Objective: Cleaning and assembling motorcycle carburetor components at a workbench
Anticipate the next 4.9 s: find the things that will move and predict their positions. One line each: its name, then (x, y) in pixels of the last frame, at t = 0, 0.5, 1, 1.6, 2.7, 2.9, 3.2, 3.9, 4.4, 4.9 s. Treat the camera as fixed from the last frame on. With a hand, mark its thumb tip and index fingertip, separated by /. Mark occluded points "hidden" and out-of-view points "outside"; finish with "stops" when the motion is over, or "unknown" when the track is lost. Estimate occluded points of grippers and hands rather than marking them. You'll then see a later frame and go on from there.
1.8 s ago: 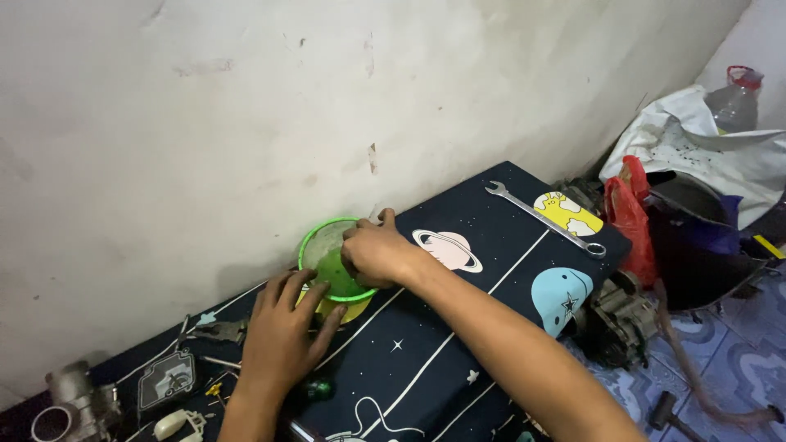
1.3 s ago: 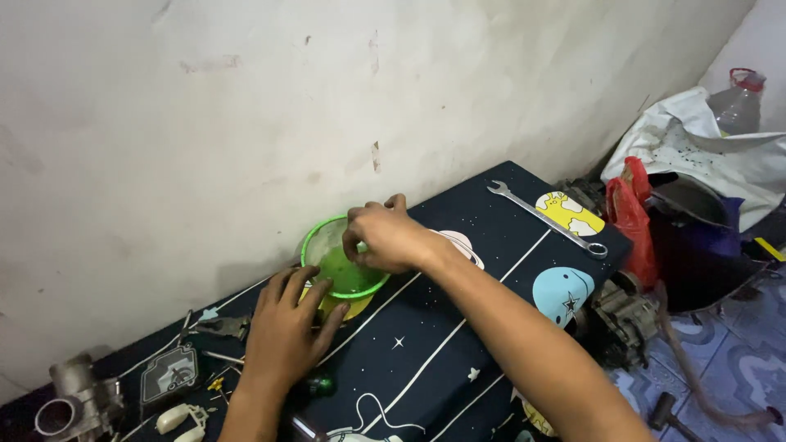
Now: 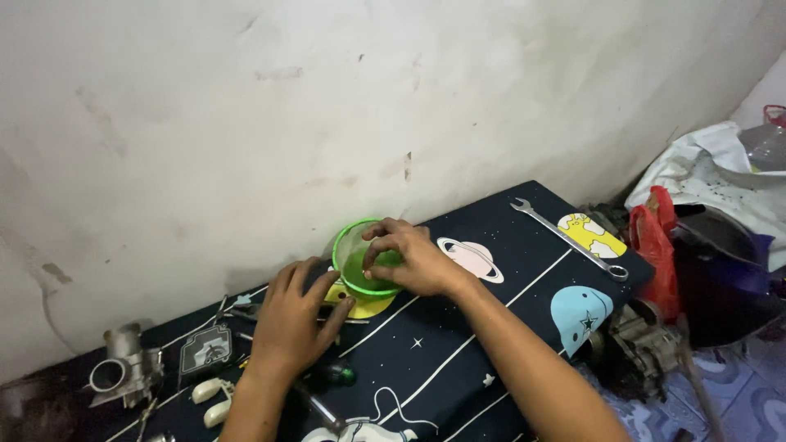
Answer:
white plastic carburetor float: (214, 401) (214, 401) (214, 401) (214, 401) (219, 399) (217, 400) (215, 398) (298, 295) (358, 261) (365, 261)
left hand: (350, 303)/(338, 273) (279, 329)/(264, 301) (230, 364)/(225, 336) (217, 381)/(219, 353) (221, 410)/(214, 394) (225, 418)/(217, 396) (224, 416)/(221, 387) (309, 315)/(302, 295) (364, 281)/(358, 264) (370, 283)/(366, 267)
right hand: (367, 277)/(365, 270) (293, 319)/(296, 310) (259, 372)/(255, 369) (255, 373)/(256, 368) (248, 386)/(242, 370) (246, 390)/(244, 374) (244, 384)/(238, 374) (319, 300)/(318, 293) (376, 268)/(373, 259) (385, 263)/(379, 261)

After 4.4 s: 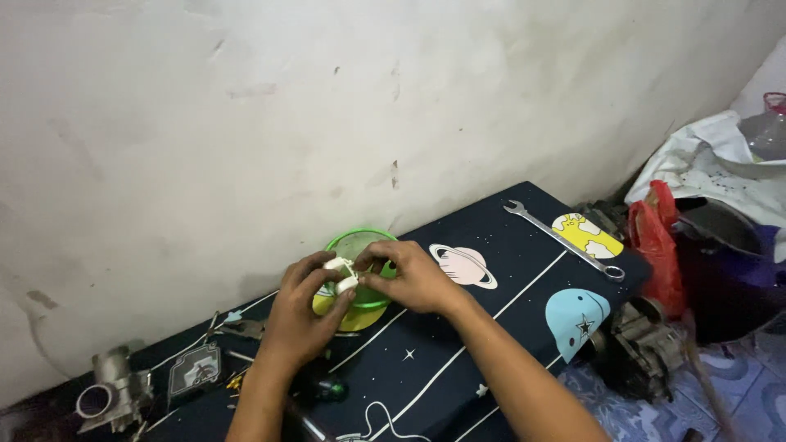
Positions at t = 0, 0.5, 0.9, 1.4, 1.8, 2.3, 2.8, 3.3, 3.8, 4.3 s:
white plastic carburetor float: (341, 274) (349, 274) (349, 279) (359, 289) (357, 290) (353, 292) (352, 293) (352, 285) (355, 278) (363, 286)
right hand: (361, 281)/(357, 271) (369, 275)/(364, 273) (363, 272)/(363, 267) (367, 277)/(361, 274) (373, 276)/(363, 275) (362, 280)/(360, 281) (350, 286)/(340, 280) (354, 280)/(355, 272) (361, 267)/(363, 264) (368, 270)/(369, 271)

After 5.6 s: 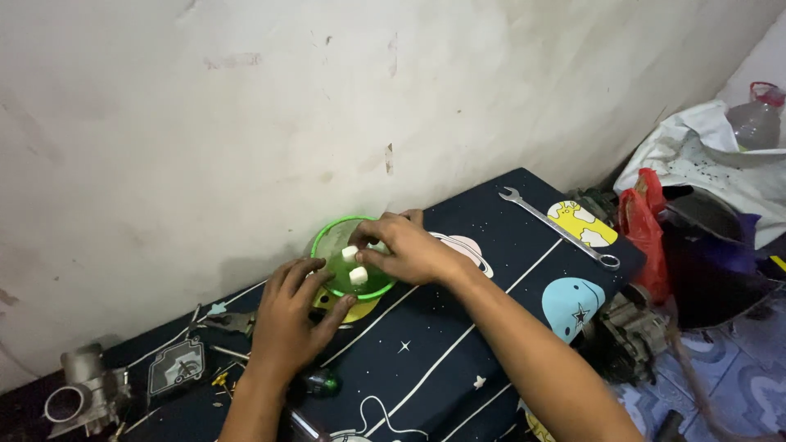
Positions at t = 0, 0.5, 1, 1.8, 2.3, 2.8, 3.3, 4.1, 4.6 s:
white plastic carburetor float: (355, 264) (359, 250) (357, 252) (274, 311) (218, 384) (199, 411) (199, 416) (211, 422) (211, 422)
left hand: (350, 299)/(331, 274) (351, 299)/(332, 273) (350, 298)/(332, 272) (232, 333)/(216, 308) (169, 388)/(153, 365) outside outside outside outside
right hand: (357, 257)/(354, 249) (363, 243)/(362, 238) (361, 245)/(360, 238) (268, 309)/(273, 294) (202, 388)/(210, 372) (176, 422)/(184, 397) (165, 428)/(175, 402) (141, 432)/(140, 411) (145, 424)/(144, 406)

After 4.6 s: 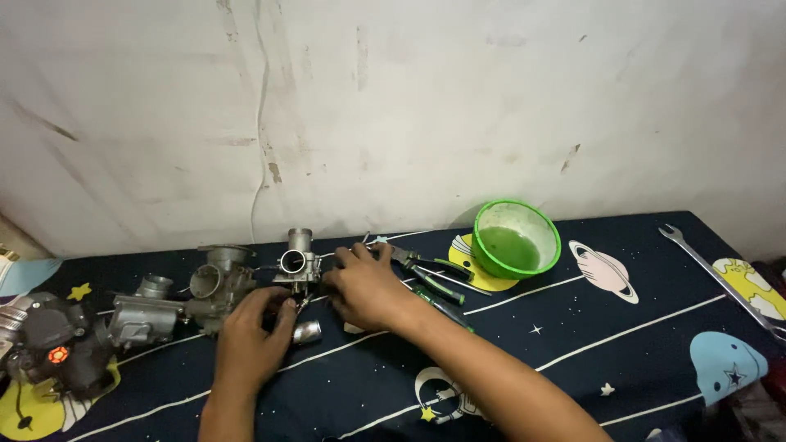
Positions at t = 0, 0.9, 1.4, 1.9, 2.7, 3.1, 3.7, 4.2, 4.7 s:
thin metal needle with brass fitting: (302, 303) (330, 294) (367, 286) (380, 288) (379, 291) (381, 283) (381, 290) stops
left hand: (290, 305)/(290, 295) (302, 302)/(301, 281) (358, 305)/(361, 282) (372, 297)/(371, 285) (377, 305)/(367, 272) (377, 300)/(375, 280) (381, 303)/(380, 290) (382, 302)/(385, 296) (372, 294)/(388, 296)
right hand: (332, 299)/(329, 288) (355, 274)/(346, 272) (387, 263)/(384, 265) (404, 266)/(399, 264) (399, 274)/(392, 269) (398, 278)/(390, 274) (396, 281)/(391, 282) stops

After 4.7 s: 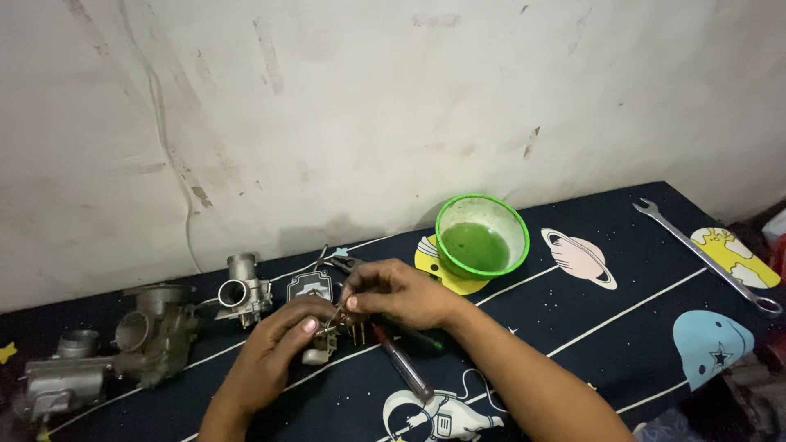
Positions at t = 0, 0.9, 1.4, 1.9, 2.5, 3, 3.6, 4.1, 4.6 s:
left hand: (315, 322)/(338, 320) (330, 326)/(331, 328) (327, 324)/(326, 322) (323, 320)/(314, 282) (330, 325)/(329, 298) (328, 326)/(334, 294) (328, 332)/(324, 302) (327, 329)/(331, 285) (330, 334)/(338, 294)
right hand: (349, 305)/(344, 304) (345, 306)/(342, 304) (340, 307)/(345, 305) (341, 300)/(344, 299) (342, 298)/(334, 283) (342, 296)/(331, 291) (343, 303)/(337, 294) stops

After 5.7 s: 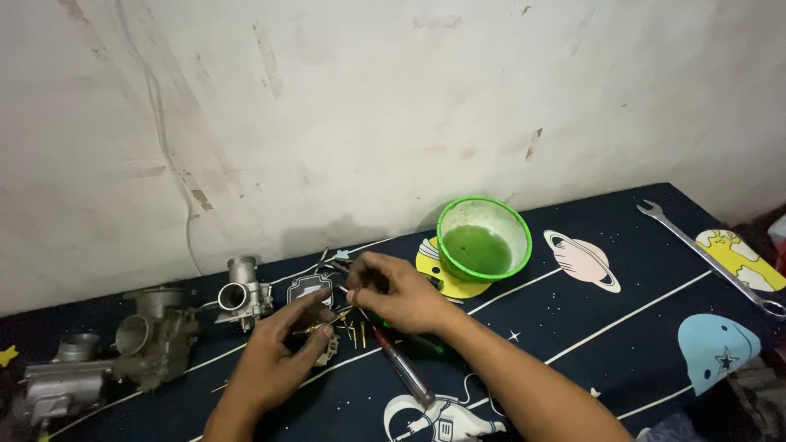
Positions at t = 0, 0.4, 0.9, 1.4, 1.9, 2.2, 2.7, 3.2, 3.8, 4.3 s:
thin metal needle with brass fitting: (322, 324) (318, 324) (313, 317) (314, 320) (317, 320) (318, 321) (322, 318) (323, 308) (318, 309) (322, 314)
left hand: (329, 331)/(334, 290) (329, 335)/(319, 277) (320, 324)/(330, 308) (323, 327)/(326, 310) (325, 327)/(327, 317) (326, 328)/(318, 317) (326, 331)/(328, 313) (318, 323)/(321, 309) (312, 319)/(314, 311) (317, 324)/(319, 320)
right hand: (349, 297)/(353, 290) (360, 286)/(356, 282) (369, 264)/(365, 248) (365, 279)/(354, 272) (341, 319)/(335, 301) (332, 331)/(328, 312) (336, 320)/(330, 306) (339, 311)/(335, 299) (342, 307)/(339, 295) (345, 314)/(343, 303)

